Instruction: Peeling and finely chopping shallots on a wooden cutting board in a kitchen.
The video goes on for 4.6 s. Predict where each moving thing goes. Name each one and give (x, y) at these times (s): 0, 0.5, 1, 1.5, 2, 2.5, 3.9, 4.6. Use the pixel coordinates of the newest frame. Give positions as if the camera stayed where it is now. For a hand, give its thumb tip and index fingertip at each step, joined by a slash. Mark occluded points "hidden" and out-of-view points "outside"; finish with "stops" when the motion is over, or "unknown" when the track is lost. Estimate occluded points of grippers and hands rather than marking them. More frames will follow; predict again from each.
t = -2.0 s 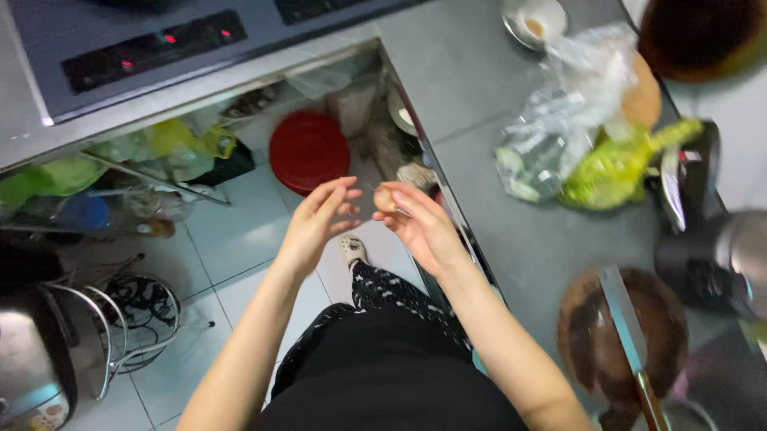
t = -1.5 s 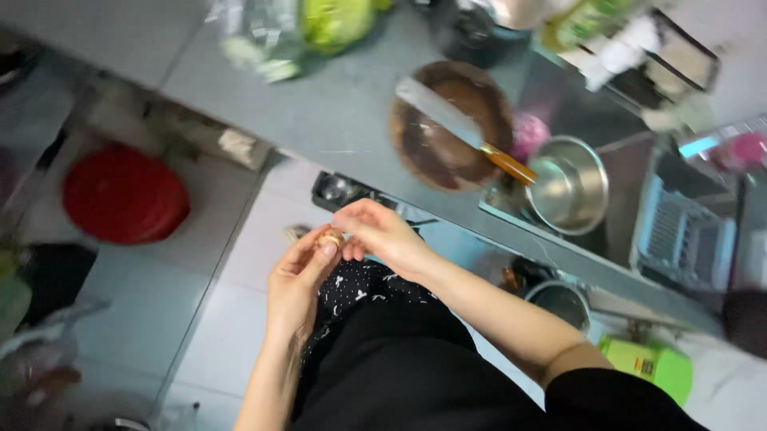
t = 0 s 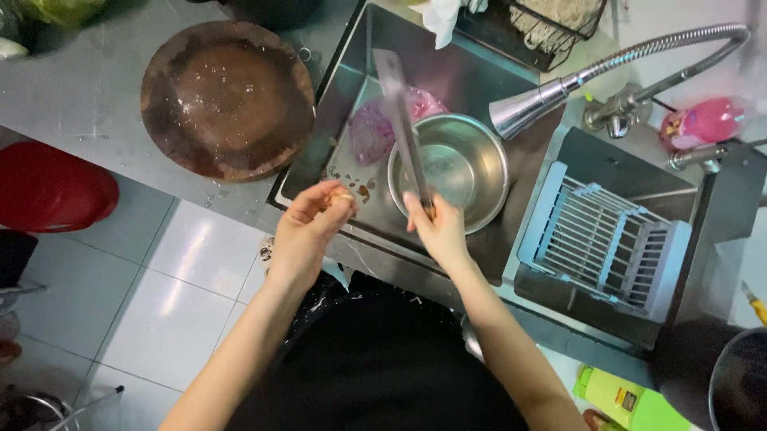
small shallot: (342, 198) (372, 194) (406, 191) (417, 190) (416, 192) (415, 193) (367, 184) (382, 186)
cleaver with wooden handle: (407, 150) (379, 195) (385, 215) (394, 200) (397, 183) (463, 159) (375, 182) (355, 191)
left hand: (338, 203)/(335, 180) (372, 199)/(367, 173) (401, 204)/(407, 180) (411, 222)/(419, 184) (411, 215)/(410, 181) (401, 202)/(410, 173) (372, 197)/(355, 160) (380, 209)/(381, 190)
right hand: (408, 202)/(410, 198) (425, 236)/(417, 183) (415, 257)/(430, 182) (417, 249)/(426, 190) (427, 233)/(419, 186) (500, 196)/(434, 191) (405, 226)/(394, 167) (389, 241)/(390, 182)

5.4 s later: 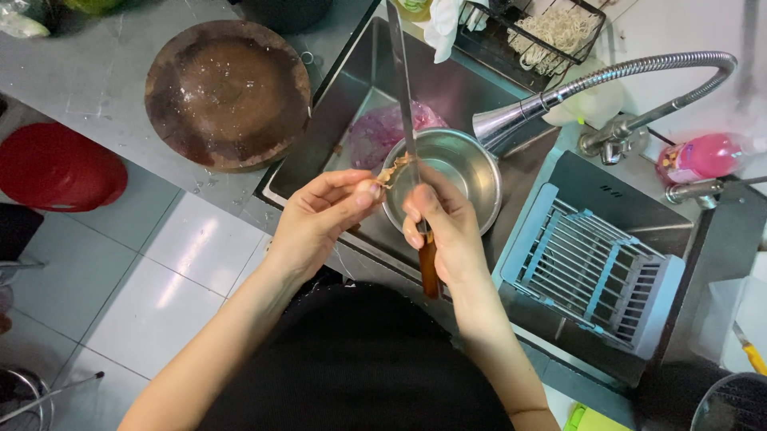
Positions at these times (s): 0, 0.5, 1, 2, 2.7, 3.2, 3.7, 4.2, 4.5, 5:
small shallot: (376, 188) (359, 179) (371, 170) (376, 174) (362, 172) (366, 176) (361, 184) (353, 180) (362, 177) (364, 182)
cleaver with wooden handle: (411, 150) (366, 172) (343, 179) (399, 165) (435, 152) (372, 173) (370, 181) (329, 204) (335, 191) (354, 177)
left hand: (362, 199)/(368, 178) (355, 191)/(352, 167) (354, 188)/(366, 168) (357, 183)/(371, 159) (348, 182)/(363, 149) (365, 190)/(366, 162) (354, 198)/(352, 165) (351, 179)/(354, 169) (357, 192)/(361, 179) (363, 211)/(353, 196)
right hand: (426, 190)/(408, 164) (386, 227)/(398, 165) (363, 239)/(384, 171) (423, 208)/(392, 184) (452, 186)/(423, 158) (388, 220)/(386, 173) (392, 224)/(392, 167) (355, 253)/(377, 172) (361, 244)/(384, 166) (380, 229)/(380, 182)

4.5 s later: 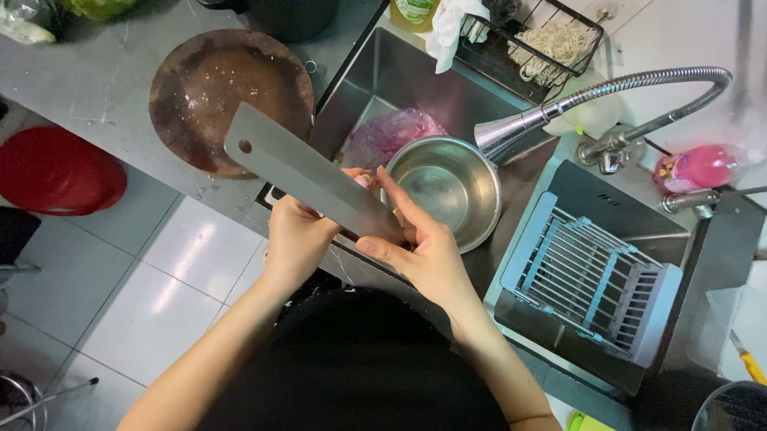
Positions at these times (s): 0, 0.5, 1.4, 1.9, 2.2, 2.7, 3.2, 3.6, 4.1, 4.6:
small shallot: (362, 181) (365, 186) (369, 195) (365, 198) (350, 178) (349, 174) (344, 179) (346, 176) (330, 180) (327, 188)
cleaver with wooden handle: (336, 194) (355, 180) (369, 177) (410, 165) (392, 174) (333, 185) (377, 190) (374, 184) (377, 178) (384, 183)
left hand: (357, 195)/(361, 183) (363, 214)/(353, 200) (369, 201)/(370, 181) (362, 213)/(369, 184) (328, 180)/(351, 166) (332, 181)/(345, 170) (321, 178)/(344, 167) (321, 178)/(339, 164) (313, 180)/(324, 170) (309, 183)/(326, 172)
right hand: (361, 247)/(384, 170) (380, 232)/(380, 186) (395, 222)/(387, 196) (438, 201)/(400, 190) (412, 194)/(383, 182) (352, 234)/(363, 173) (393, 211)/(380, 172) (392, 199)/(370, 175) (386, 178)/(360, 181) (408, 164)/(352, 165)

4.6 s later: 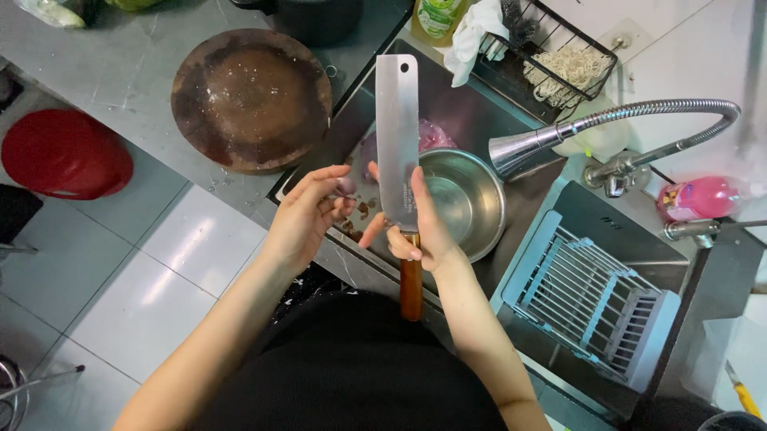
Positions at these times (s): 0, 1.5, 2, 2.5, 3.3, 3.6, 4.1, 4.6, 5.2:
small shallot: (344, 187) (377, 191) (372, 187) (375, 183) hidden hidden hidden (389, 189) (375, 188)
cleaver with wooden handle: (401, 186) (438, 170) (397, 208) (364, 199) (377, 192) (380, 190) (381, 200) (372, 202) (409, 198)
left hand: (327, 181)/(344, 171) (365, 196)/(375, 183) (360, 191)/(372, 172) (360, 187)/(375, 172) (367, 191)/(377, 178) (370, 195)/(384, 189) (372, 195)/(384, 181) (380, 197)/(389, 189) (362, 190)/(380, 177)
right hand: (427, 168)/(370, 166) (392, 194)/(403, 163) (414, 215)/(396, 184) (378, 243)/(389, 186) (389, 230)/(397, 190) (396, 230)/(395, 194) (397, 233)/(401, 185) (388, 241)/(399, 192) (429, 217)/(408, 186)

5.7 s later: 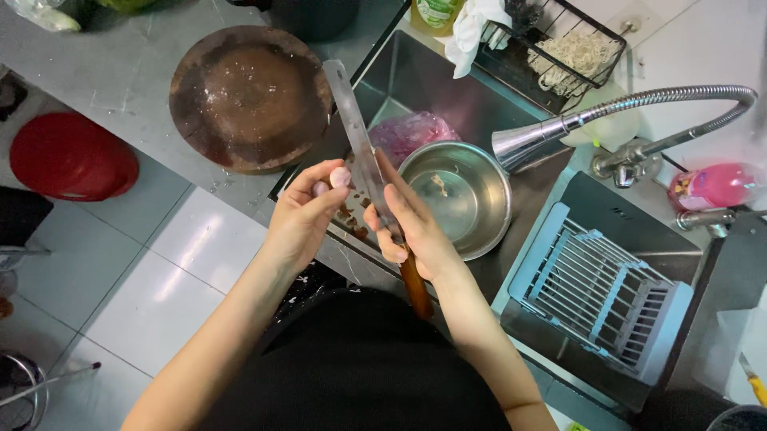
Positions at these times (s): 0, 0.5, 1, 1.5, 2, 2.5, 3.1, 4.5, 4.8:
small shallot: (336, 181) (321, 186) (313, 198) (333, 199) hidden hidden hidden hidden hidden
cleaver with wooden handle: (375, 188) (388, 194) (391, 194) (354, 186) (394, 189) (392, 168) (372, 192) (412, 198) (455, 193)
chrome faucet handle: (624, 176) (624, 176) (624, 176) (624, 176) (624, 176) (624, 176) (624, 176) (620, 168) (640, 159)
scrap of shallot peel: (440, 183) (440, 183) (440, 183) (440, 183) (440, 183) (440, 183) (461, 173) hidden hidden
left hand: (336, 191)/(338, 165) (295, 154)/(326, 131) (314, 176)/(330, 129) (333, 172)/(352, 167) (371, 202)/(380, 198) (375, 190)/(382, 185) (364, 184)/(359, 203) (402, 190)/(396, 204) (442, 173)/(441, 181)
right hand: (393, 185)/(377, 155) (404, 191)/(383, 200) (409, 195)/(383, 181) (379, 223)/(367, 188) (422, 190)/(392, 232) (395, 195)/(445, 150) (449, 193)/(450, 187) (610, 188)/(650, 180) (578, 186)/(590, 170)

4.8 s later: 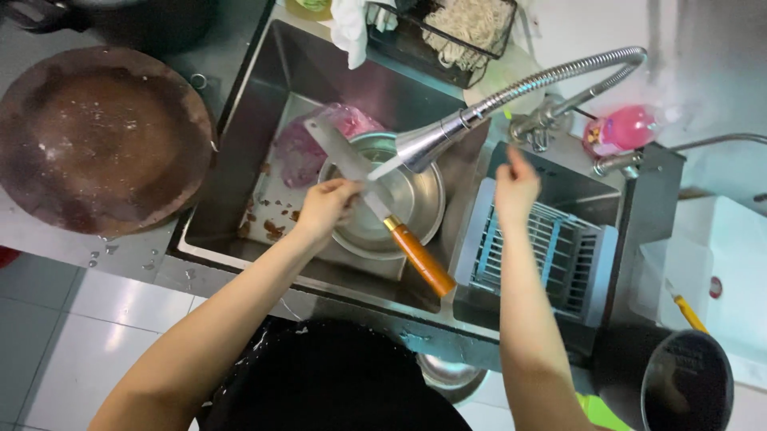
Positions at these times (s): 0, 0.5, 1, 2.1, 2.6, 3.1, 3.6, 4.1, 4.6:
cleaver with wooden handle: (376, 204) (420, 205) (419, 204) (386, 208) (392, 203) (397, 208) (373, 205) (387, 214) (429, 213)
left hand: (357, 186)/(359, 194) (379, 179)/(387, 176) (384, 181)/(386, 172) (231, 132)/(230, 121) (312, 201)/(299, 189) (365, 186)/(372, 190) (349, 186)/(355, 190) (368, 186)/(370, 181) (368, 178)/(375, 176)
right hand: (504, 165)/(513, 146) (428, 218)/(406, 208) (443, 224)/(397, 209) (403, 230)/(365, 216) (408, 226)/(372, 210) (412, 231)/(375, 214) (382, 222)/(369, 234) (404, 235)/(381, 226) (444, 224)/(413, 218)

